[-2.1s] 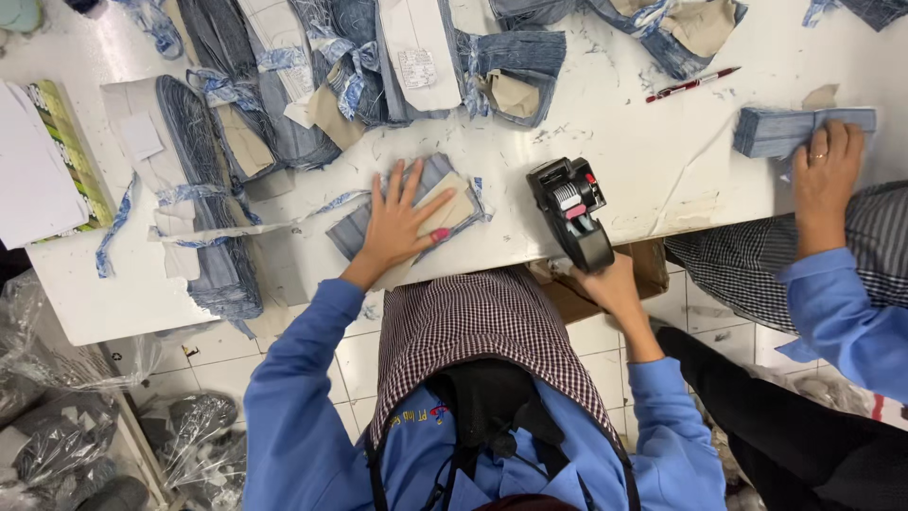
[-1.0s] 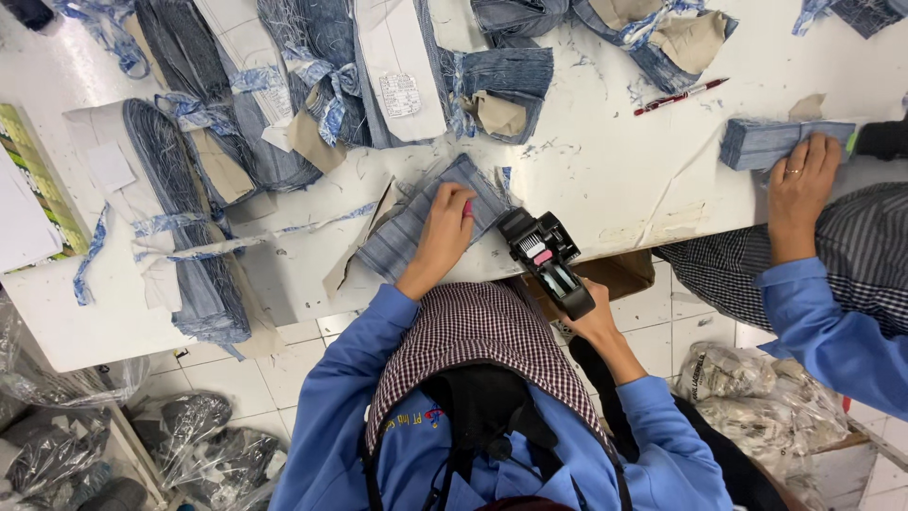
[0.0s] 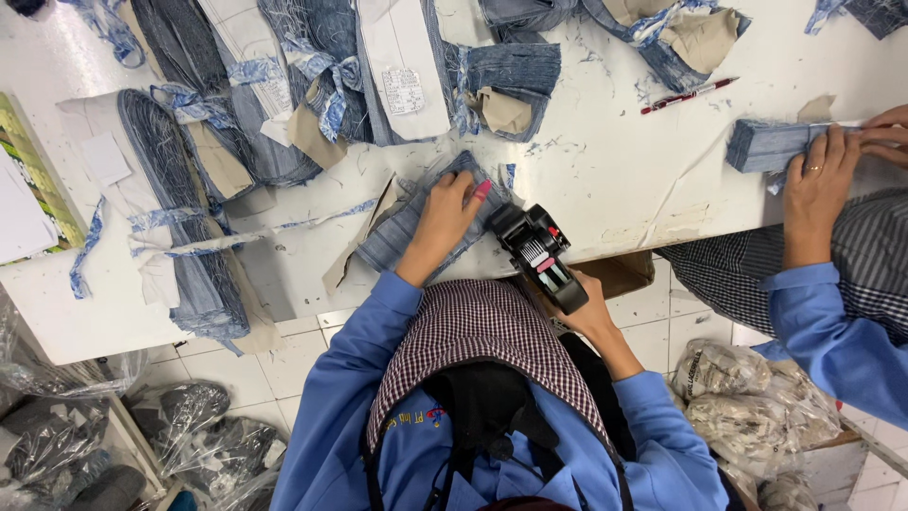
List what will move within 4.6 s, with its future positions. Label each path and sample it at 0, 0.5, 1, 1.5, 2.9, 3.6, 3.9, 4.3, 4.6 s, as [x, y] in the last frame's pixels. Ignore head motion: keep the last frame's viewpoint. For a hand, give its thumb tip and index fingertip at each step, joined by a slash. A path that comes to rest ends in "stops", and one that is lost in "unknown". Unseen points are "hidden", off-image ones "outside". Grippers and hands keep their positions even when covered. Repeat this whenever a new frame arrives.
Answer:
left hand: [484, 191]/[472, 191] [480, 199]/[475, 188] [491, 192]/[474, 190] [479, 195]/[475, 175] [474, 199]/[475, 168] [483, 194]/[476, 185] [482, 198]/[476, 182] [479, 195]/[477, 170] [479, 196]/[476, 173]

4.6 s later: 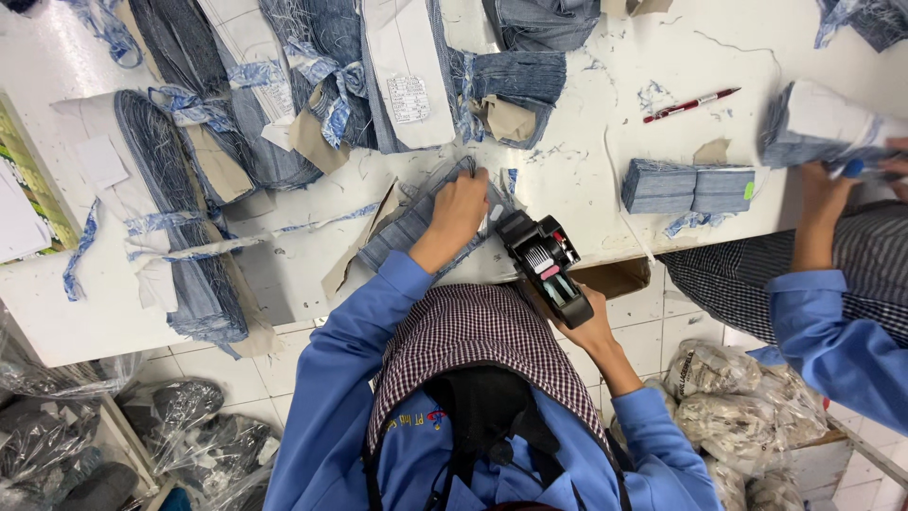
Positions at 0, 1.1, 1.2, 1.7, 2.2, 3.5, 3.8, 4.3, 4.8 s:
black label gun: [543, 263] [556, 263] [554, 263] [547, 265] [539, 258] [545, 259] [550, 263] [551, 258] [559, 252]
left hand: [482, 202]/[479, 179] [496, 202]/[478, 208] [495, 202]/[478, 195] [495, 206]/[478, 194] [484, 207]/[488, 170] [490, 197]/[485, 183] [493, 201]/[484, 190] stops

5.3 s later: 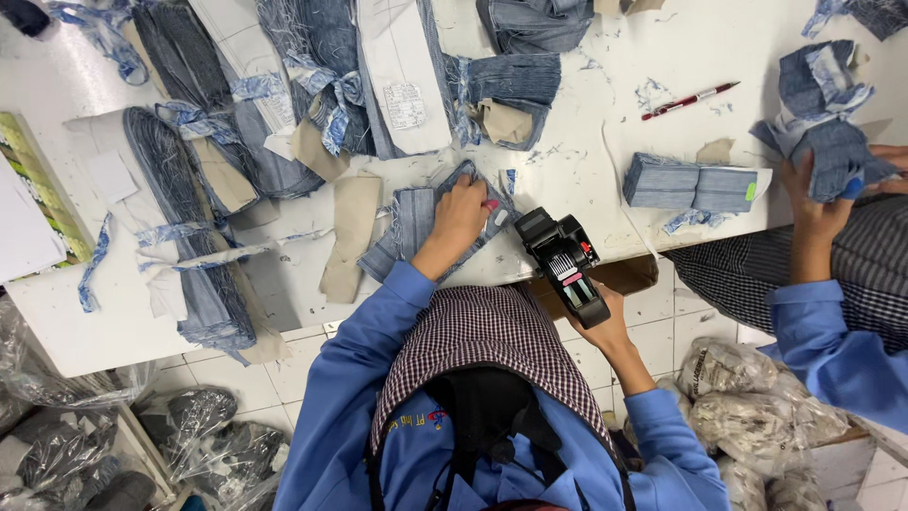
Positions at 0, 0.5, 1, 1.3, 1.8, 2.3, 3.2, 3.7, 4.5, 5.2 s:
black label gun: [562, 261] [578, 235] [600, 202] stops
left hand: [487, 209]/[480, 205] [489, 208]/[481, 207] [489, 193]/[484, 199] [440, 208]/[440, 186] [448, 229]/[449, 229] [424, 233]/[430, 224] [455, 213]/[432, 166] [490, 211]/[475, 208] [489, 213]/[472, 208] [484, 206]/[471, 211]
right hand: [564, 302]/[580, 304] [572, 286]/[585, 287] [609, 250]/[648, 216] [545, 224]/[541, 209] [540, 223]/[541, 211] [540, 224]/[541, 212] [537, 217]/[533, 207] [540, 204]/[530, 201] [498, 231]/[498, 225] [498, 219]/[505, 214]

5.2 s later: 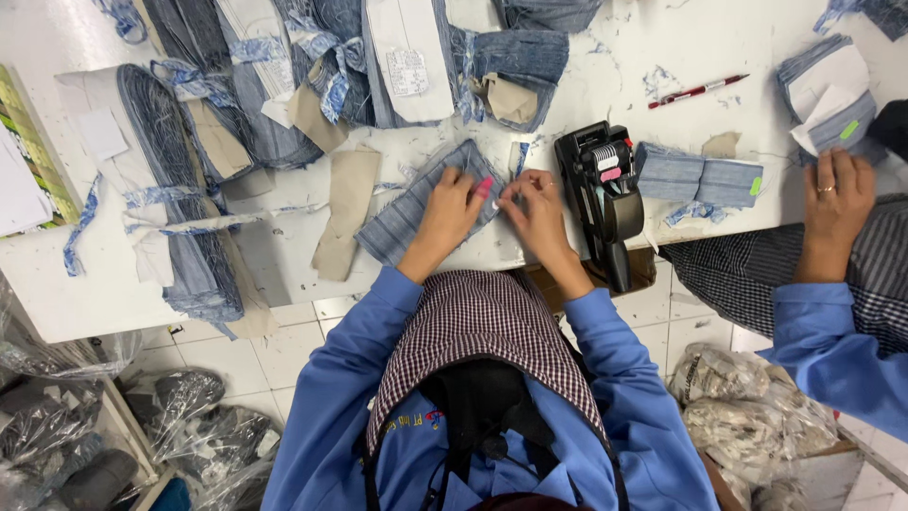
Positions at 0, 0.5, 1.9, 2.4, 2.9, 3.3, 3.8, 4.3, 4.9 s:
left hand: [486, 186]/[472, 192] [485, 186]/[471, 175] [488, 183]/[475, 176] [487, 189]/[478, 186] [492, 190]/[477, 184] [491, 188]/[479, 178] [477, 198]/[482, 162] [501, 187]/[479, 192] [483, 189]/[475, 176]
right hand: [499, 200]/[507, 195] [501, 205]/[506, 202] [507, 213]/[505, 211] [509, 211]/[502, 208] [515, 220]/[518, 219] [516, 220]/[519, 218] [512, 221]/[509, 209] [508, 215]/[506, 209] [520, 226]/[522, 223]

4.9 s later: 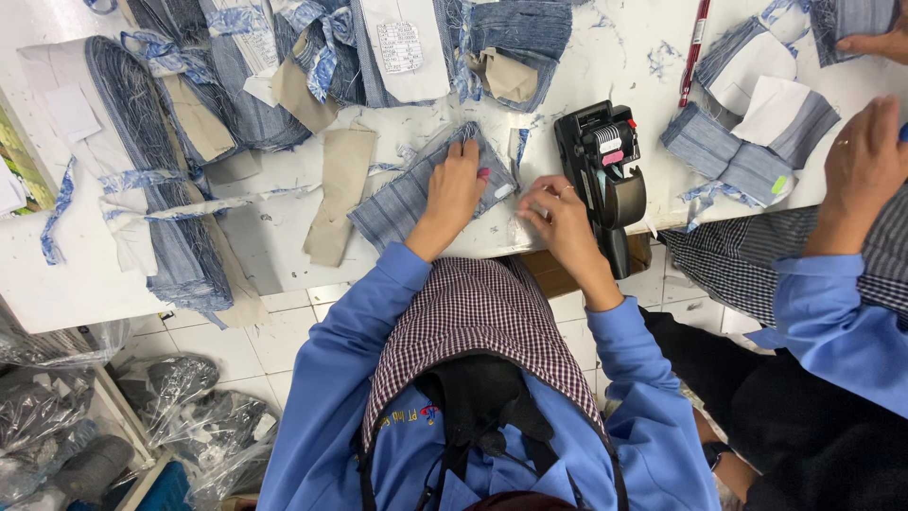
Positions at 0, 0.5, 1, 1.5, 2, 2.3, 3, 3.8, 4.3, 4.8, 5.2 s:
left hand: [482, 173]/[473, 159] [477, 182]/[483, 148] [489, 174]/[474, 166] [491, 170]/[477, 170] [488, 176]/[476, 167] [492, 174]/[477, 166] [483, 181]/[478, 173] [501, 175]/[480, 159] [482, 176]/[477, 163] [481, 180]/[479, 154] [494, 174]/[476, 163]
right hand: [520, 211]/[521, 208] [511, 207]/[507, 189] [508, 200]/[505, 189] [513, 206]/[512, 203] [523, 211]/[527, 206] [516, 205]/[513, 204] [513, 201]/[511, 199] [513, 204]/[510, 200] [527, 212]/[528, 210] [517, 209]/[517, 201] [566, 296]/[560, 291]

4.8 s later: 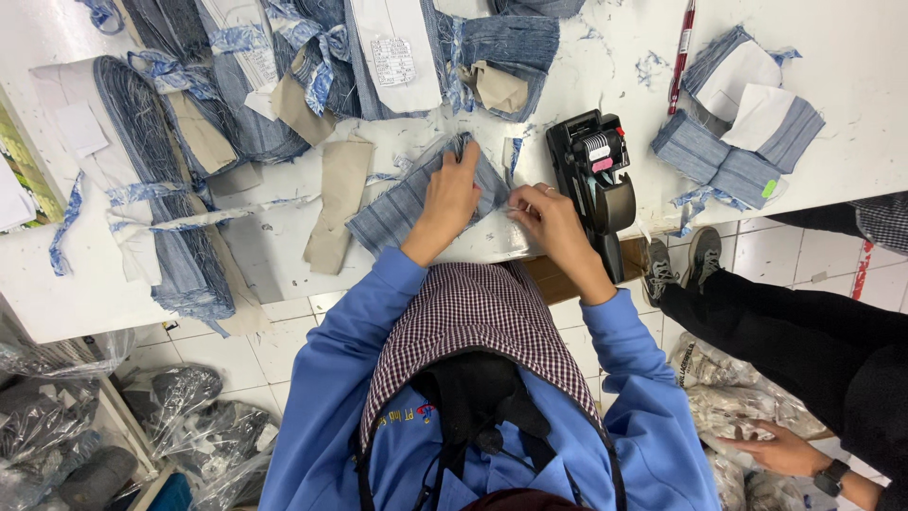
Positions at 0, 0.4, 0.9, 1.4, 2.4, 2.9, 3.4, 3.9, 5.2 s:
black label gun: [592, 180] [592, 180] [588, 176] [605, 180] [591, 240] [591, 242] [588, 243] [586, 244] [581, 247]
left hand: [474, 187]/[472, 162] [488, 180]/[470, 170] [487, 180]/[475, 140] [566, 154]/[572, 178] [551, 273]/[550, 256] [551, 265]/[540, 263] [544, 253]/[536, 273] [546, 266]/[538, 265] [547, 262]/[534, 262]
right hand: [510, 215]/[510, 207] [561, 300]/[555, 295] [597, 276]/[606, 275] [718, 132]/[677, 120] [589, 278]/[615, 248] [587, 280]/[612, 249] [584, 280]/[608, 251] stops

